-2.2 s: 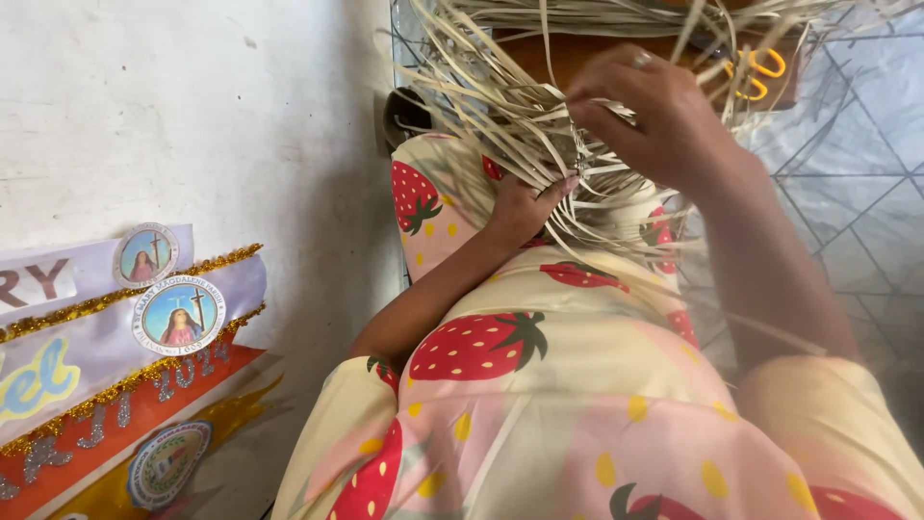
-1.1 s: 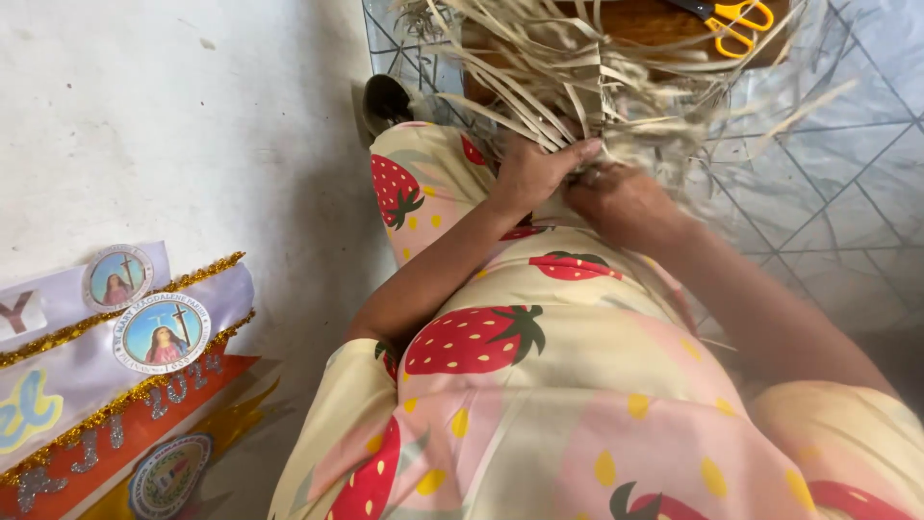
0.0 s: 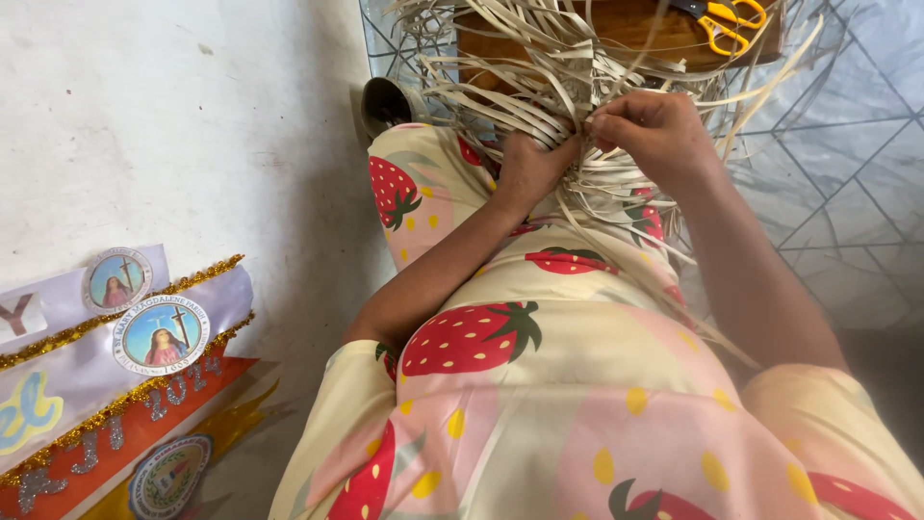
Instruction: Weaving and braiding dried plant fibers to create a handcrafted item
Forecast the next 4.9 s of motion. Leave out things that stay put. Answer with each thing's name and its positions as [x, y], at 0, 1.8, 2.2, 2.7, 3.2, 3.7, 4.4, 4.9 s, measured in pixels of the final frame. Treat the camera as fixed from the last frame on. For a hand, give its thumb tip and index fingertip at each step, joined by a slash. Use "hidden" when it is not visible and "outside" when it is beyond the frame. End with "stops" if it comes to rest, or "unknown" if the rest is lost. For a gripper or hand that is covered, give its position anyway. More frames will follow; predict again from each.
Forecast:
partly woven dried leaf strip piece: [580, 113] [584, 84] [572, 86] [576, 84] [577, 71] [579, 90] [555, 89] [564, 95]
left hand: [581, 137]/[573, 142] [576, 100]/[541, 138] [585, 110]/[574, 106] [569, 116]/[563, 120] [583, 119]/[563, 140] [571, 128]/[562, 130] [582, 121]/[580, 115] [551, 201]/[557, 177]

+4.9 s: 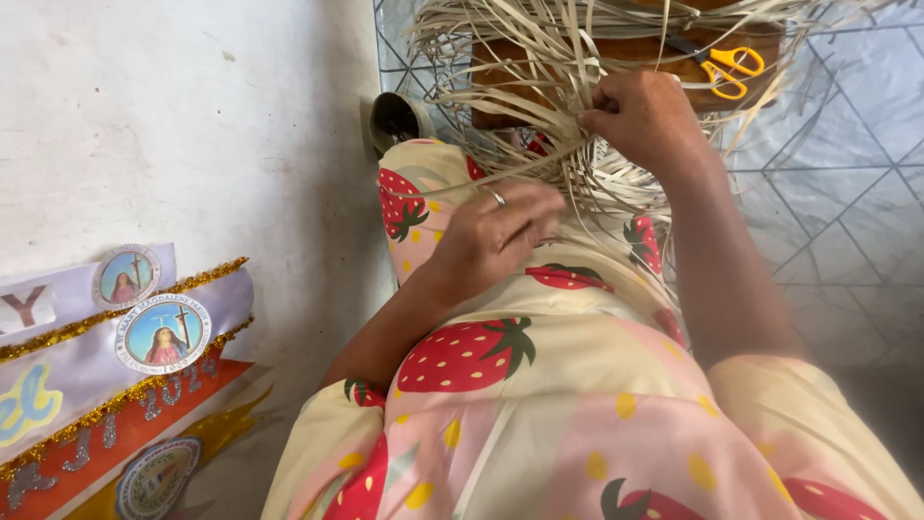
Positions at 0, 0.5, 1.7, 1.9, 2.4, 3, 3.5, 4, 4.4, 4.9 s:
partly woven dried leaf strip piece: [570, 123] [566, 108] [569, 132] [573, 132] [595, 151] [600, 154] [606, 156] [610, 157] [600, 146] [578, 146]
left hand: [555, 223]/[561, 201] [566, 129]/[540, 143] [573, 164]/[570, 174] [571, 157]/[571, 169] [586, 178]/[581, 191] [595, 178]/[595, 181] [598, 184]/[598, 190] [600, 184]/[562, 209] [600, 194]/[580, 211] [587, 196]/[580, 209]
right hand: [585, 119]/[600, 123] [583, 120]/[580, 95] [597, 129]/[598, 128] [598, 133]/[609, 128] [608, 191]/[612, 195] [603, 200]/[610, 215] [590, 234]/[601, 235] [806, 241]/[800, 229] [611, 174]/[609, 158] [592, 163]/[584, 114]

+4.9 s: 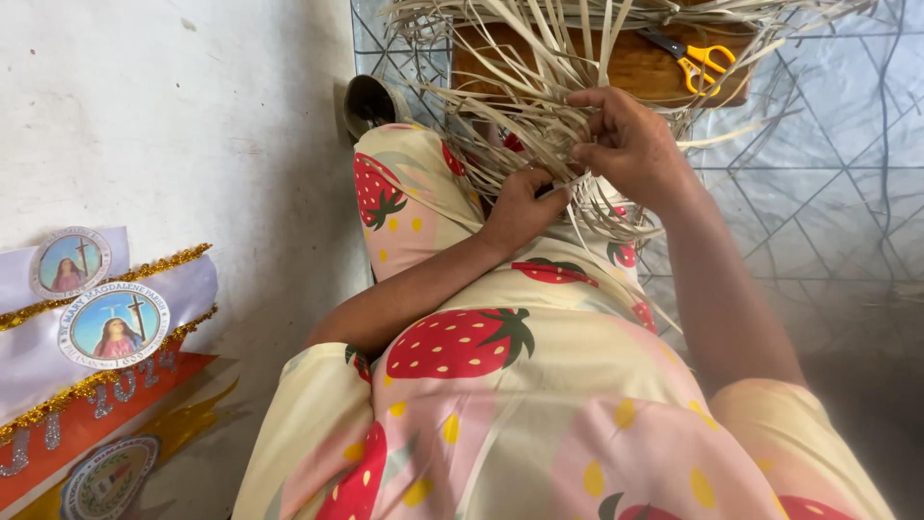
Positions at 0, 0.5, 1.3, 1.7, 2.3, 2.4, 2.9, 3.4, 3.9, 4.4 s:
left hand: [570, 189]/[562, 202] [565, 191]/[565, 195] [559, 197]/[562, 194] [547, 185]/[545, 175] [545, 182]/[547, 184] [536, 180]/[539, 182] [538, 178]/[537, 176] [543, 182]/[546, 179] [546, 181]/[547, 177] [540, 172]/[544, 171]
right hand: [576, 155]/[570, 104] [569, 181]/[547, 105] [572, 174]/[546, 117] [567, 175]/[542, 122] [569, 155]/[568, 87] [589, 150]/[599, 98] [568, 206]/[583, 207] [542, 169]/[546, 158] [542, 168]/[547, 162] [558, 216]/[563, 208]

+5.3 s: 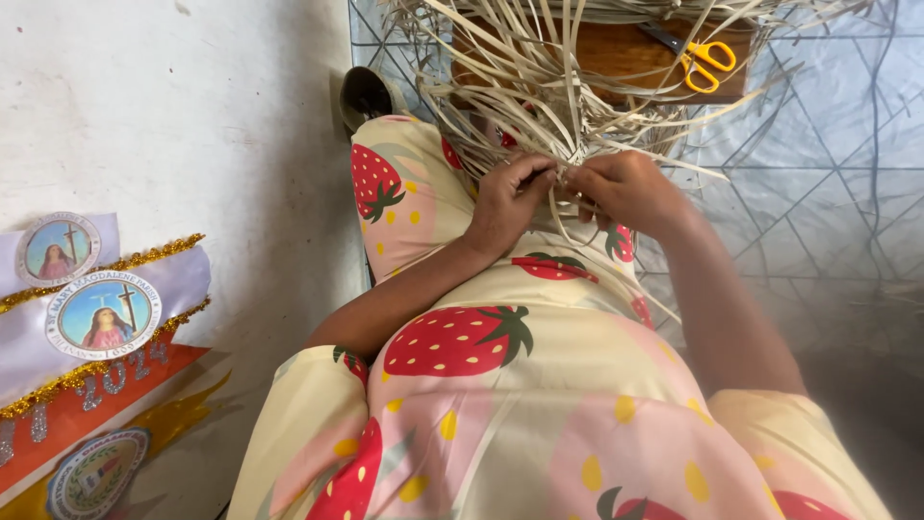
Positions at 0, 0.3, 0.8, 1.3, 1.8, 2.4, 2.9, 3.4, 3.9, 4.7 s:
partly woven dried leaf strip piece: [569, 133] [569, 135] [556, 132] [555, 130] [564, 137] [564, 136] [549, 125] [544, 118] [559, 134] [559, 133]
left hand: [555, 171]/[559, 163] [557, 174]/[561, 165] [548, 178]/[546, 179] [544, 171]/[542, 176] [549, 168]/[551, 166] [551, 166]/[555, 161] [551, 166]/[545, 186] [544, 173]/[544, 185] [546, 170]/[541, 177] [553, 164]/[549, 157]
right hand: [569, 175]/[574, 200] [574, 192]/[573, 194] [572, 166]/[571, 136] [562, 161]/[583, 154] [581, 192]/[604, 183] [561, 187]/[562, 205] [551, 154]/[553, 163] [535, 161]/[536, 140] [555, 226]/[578, 215] [569, 186]/[574, 197]

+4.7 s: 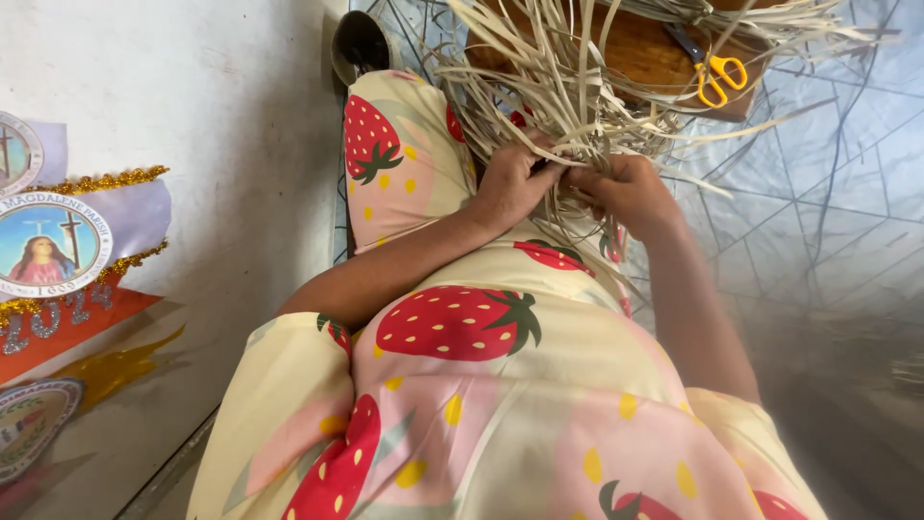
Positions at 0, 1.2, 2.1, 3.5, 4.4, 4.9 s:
partly woven dried leaf strip piece: [580, 123] [574, 124] [577, 129] [576, 143] [589, 115] [579, 112]
left hand: [570, 154]/[567, 146] [556, 154]/[549, 160] [557, 131]/[554, 142] [440, 324]/[448, 287] [592, 150]/[563, 168] [576, 142]/[557, 161]
right hand: [579, 179]/[581, 192] [587, 152]/[588, 138] [550, 216]/[583, 214] [569, 229]/[589, 233] [569, 221]/[586, 228] [688, 221]/[700, 217]

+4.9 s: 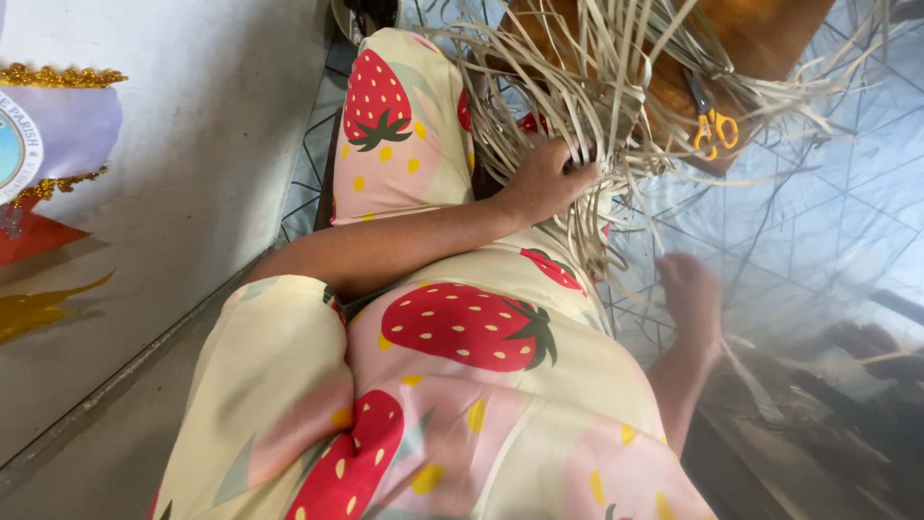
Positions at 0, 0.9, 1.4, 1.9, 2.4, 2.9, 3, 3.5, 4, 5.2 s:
partly woven dried leaf strip piece: [599, 133] [591, 142] [594, 137] [597, 143] [594, 145] [583, 138] [580, 139] [589, 138] [601, 146] [590, 148]
left hand: [589, 162]/[566, 176] [573, 164]/[576, 159] [580, 161]/[574, 167] [588, 170]/[592, 164] [582, 164]/[586, 173] [583, 171]/[591, 169] [583, 173]/[585, 169] [578, 169]/[580, 168] [582, 164]/[567, 181] [575, 168]/[562, 170]
right hand: [660, 257]/[668, 256] [600, 157]/[616, 147] [615, 150]/[630, 139] [594, 182]/[602, 173] [602, 184]/[611, 177] [593, 151]/[600, 152] [590, 150]/[597, 149] [597, 161]/[594, 156] [586, 223]/[595, 216] [627, 154]/[655, 115]

